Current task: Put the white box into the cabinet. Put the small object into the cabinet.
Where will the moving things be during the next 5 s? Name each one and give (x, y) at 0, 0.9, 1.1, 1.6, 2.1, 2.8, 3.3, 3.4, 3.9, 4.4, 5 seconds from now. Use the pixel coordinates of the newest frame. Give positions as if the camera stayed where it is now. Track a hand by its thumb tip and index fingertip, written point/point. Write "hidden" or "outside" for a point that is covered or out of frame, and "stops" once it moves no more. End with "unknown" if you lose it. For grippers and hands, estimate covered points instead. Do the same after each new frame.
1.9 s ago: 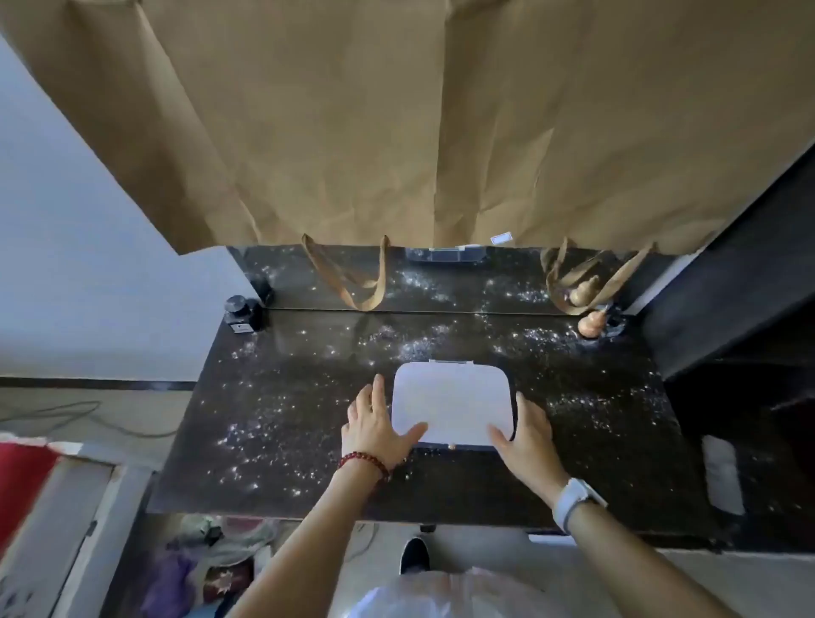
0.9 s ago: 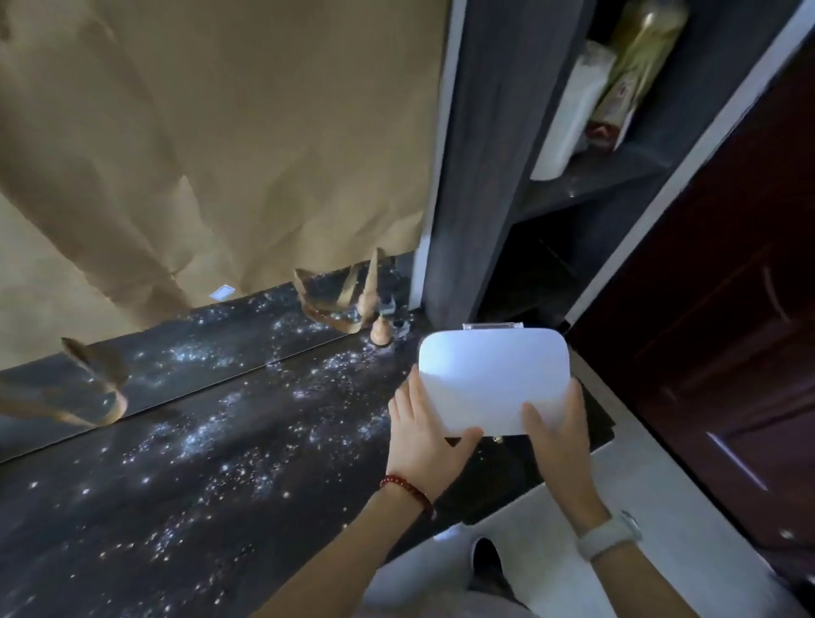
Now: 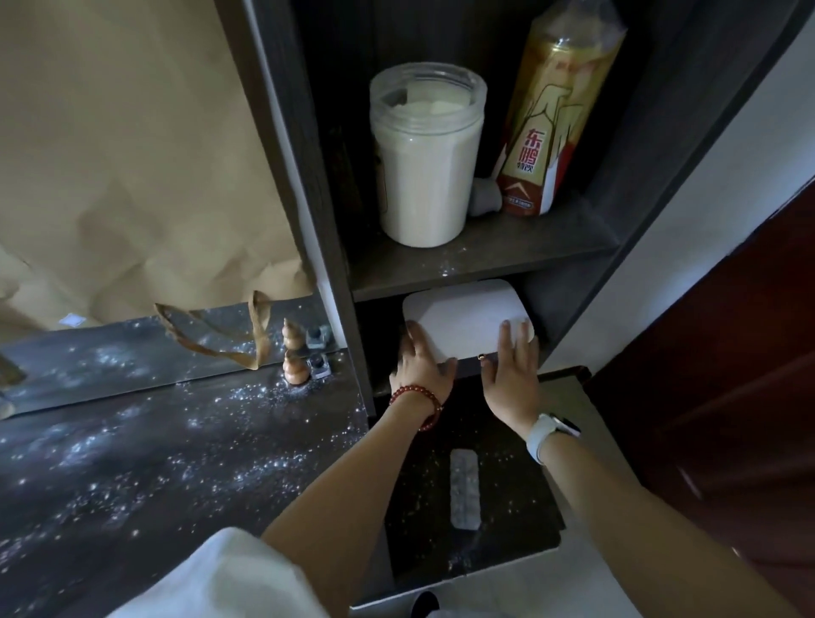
small orange gourd: (295, 370) (295, 370) (295, 370) (289, 360) (337, 436) (392, 347) (397, 354) (396, 354) (384, 333) stops
small glass bottle with black cap: (320, 367) (315, 375) (313, 377) (320, 438) (405, 469) (484, 451) (487, 442) (486, 439) (473, 422) (383, 377) (390, 366)
left hand: (454, 357)/(408, 317) (237, 424)/(238, 394) (253, 408)/(254, 375) (294, 374)/(296, 348) (352, 448)/(341, 427) (400, 375)/(389, 337) (413, 403)/(390, 363) (421, 411)/(400, 366) (423, 426)/(404, 376) (358, 397)/(342, 344) (372, 409)/(347, 350)
right hand: (488, 357)/(505, 322) (308, 387)/(305, 347) (319, 388)/(315, 369) (314, 445)/(323, 420) (393, 469)/(408, 437) (468, 451)/(475, 422) (474, 444)/(479, 416) (472, 440)/(478, 413) (458, 424)/(464, 396) (396, 398)/(396, 378) (409, 424)/(392, 376)

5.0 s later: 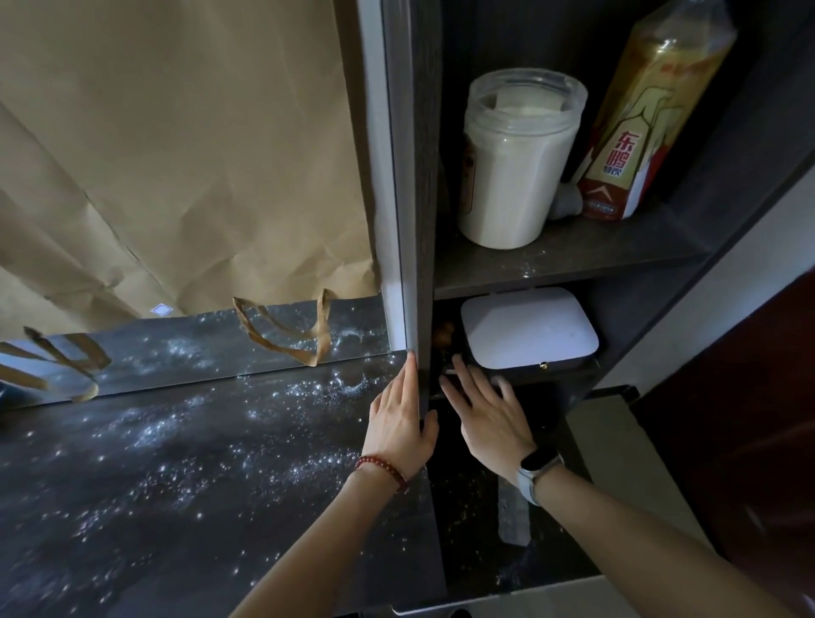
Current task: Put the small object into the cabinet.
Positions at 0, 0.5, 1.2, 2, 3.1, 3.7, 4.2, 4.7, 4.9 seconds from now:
clear plastic case: (513, 512) (511, 500) (523, 483) (525, 318) hidden hidden hidden (552, 320) (552, 320)
black ink bottle: outside outside outside outside outside outside (54, 471) (424, 503) (549, 468)
left hand: (432, 409)/(410, 349) (443, 514)/(420, 466) (441, 519)/(419, 479) (434, 513)/(419, 468) outside outside outside (378, 432)/(361, 372) (450, 381)/(410, 325)
right hand: (465, 427)/(450, 378) (509, 535)/(530, 519) (507, 519)/(534, 486) (514, 380)/(521, 352) outside outside (9, 487)/(38, 446) (389, 505)/(421, 466) (517, 470)/(549, 437)

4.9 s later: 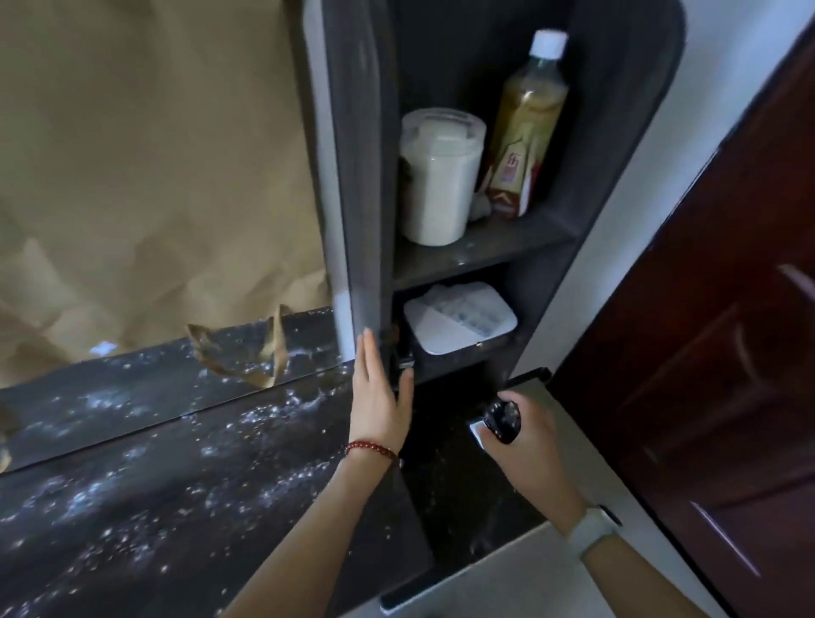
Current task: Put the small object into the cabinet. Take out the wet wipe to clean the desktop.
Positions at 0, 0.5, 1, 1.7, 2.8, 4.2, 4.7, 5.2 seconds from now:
black ink bottle: (498, 423) (434, 328) (443, 316) (452, 318) hidden hidden hidden hidden
left hand: (409, 366)/(367, 324) (382, 343)/(357, 303) (384, 343)/(357, 307) (485, 516)/(477, 469) outside outside outside outside
right hand: (475, 428)/(493, 397) (426, 340)/(433, 305) (445, 372)/(439, 330) (535, 548)/(536, 522) unknown

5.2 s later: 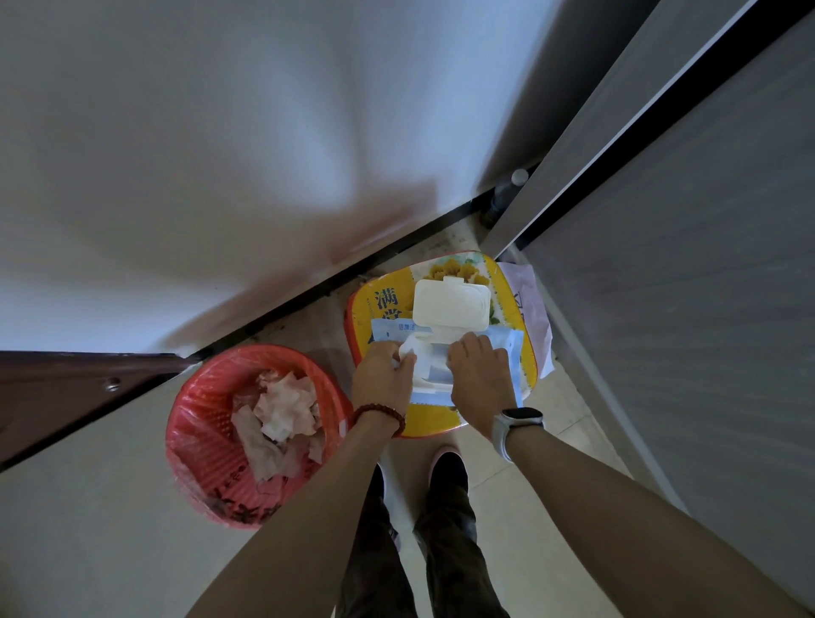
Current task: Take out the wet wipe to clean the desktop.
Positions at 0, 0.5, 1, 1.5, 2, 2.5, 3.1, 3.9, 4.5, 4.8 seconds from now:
blue wet wipe pack: (441, 362) (445, 365) (447, 364) (454, 365) (453, 369) (400, 354) (458, 372) outside hidden hidden
white wet wipe: hidden hidden hidden hidden (537, 329) (473, 361) (541, 359) hidden hidden hidden
left hand: (408, 350)/(402, 361) (409, 351)/(403, 365) (412, 350)/(407, 357) (412, 344)/(405, 359) (431, 361)/(410, 345) (460, 316)/(467, 344) (435, 357)/(425, 351) unknown
right hand: (468, 368)/(455, 359) (472, 366)/(468, 371) (463, 366)/(461, 369) (472, 362)/(477, 364) (544, 299)/(538, 307) (511, 338)/(501, 354) (583, 352)/(571, 367) unknown

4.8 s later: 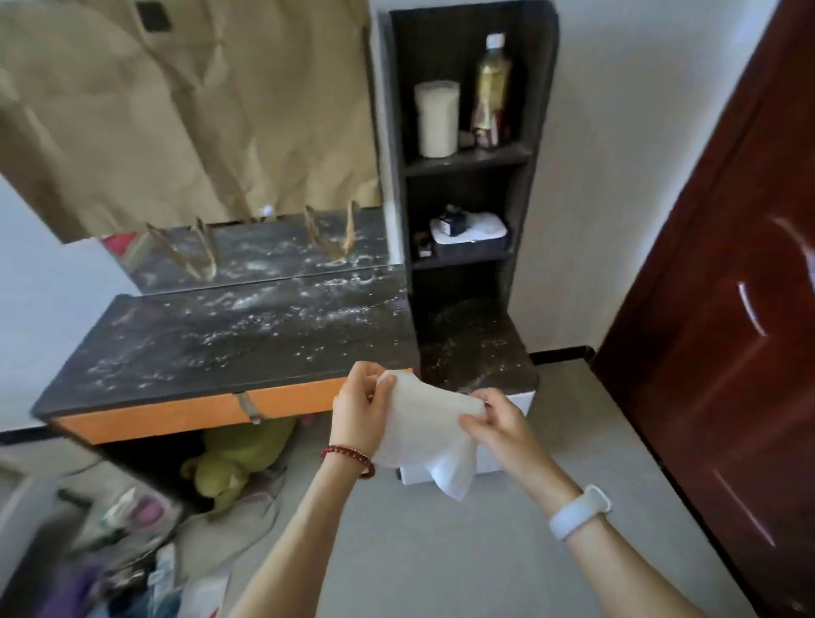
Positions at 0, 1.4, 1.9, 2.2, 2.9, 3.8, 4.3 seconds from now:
white wet wipe: (428, 429) (372, 315) (347, 341) (387, 316) (381, 284) (280, 320) (275, 359)
left hand: (387, 372)/(384, 377) (287, 321)/(276, 307) (298, 312)/(292, 297) (309, 318)/(302, 303) (308, 315)/(301, 304) (231, 335)/(222, 328) (230, 360)/(213, 348)
right hand: (456, 417)/(460, 406) (362, 305)/(383, 302) (339, 339)/(350, 323) (381, 308)/(402, 303) (375, 276)/(394, 266) (271, 319)/(274, 303) (266, 363)/(262, 347)

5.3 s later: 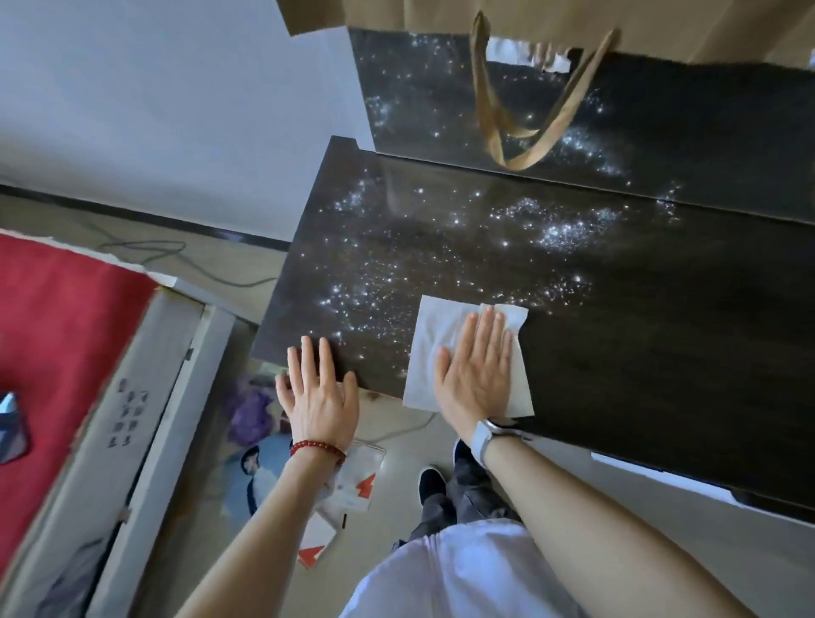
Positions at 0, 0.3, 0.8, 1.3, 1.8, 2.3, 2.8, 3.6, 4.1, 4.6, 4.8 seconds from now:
white wet wipe: (466, 357) (380, 341) (279, 329) (372, 336) (584, 377) (608, 305) (384, 253) (376, 333) (650, 291) (687, 220) (629, 210)
left hand: (347, 370)/(320, 337) (294, 344)/(268, 314) (204, 327)/(212, 322) (273, 319)/(275, 300) (352, 336)/(334, 301) (350, 332)/(333, 303) (279, 338)/(265, 303) (286, 313)/(280, 288) (427, 300)/(405, 263) (424, 299)/(400, 267) (423, 300)/(401, 270)
right hand: (449, 346)/(480, 318) (361, 335)/(387, 301) (240, 345)/(245, 310) (390, 320)/(384, 292) (598, 386)/(604, 352) (570, 304)/(615, 297) (355, 274)/(383, 241) (372, 366)/(376, 330) (616, 304)/(652, 287) (653, 221)/(695, 211) (594, 216)/(634, 200)

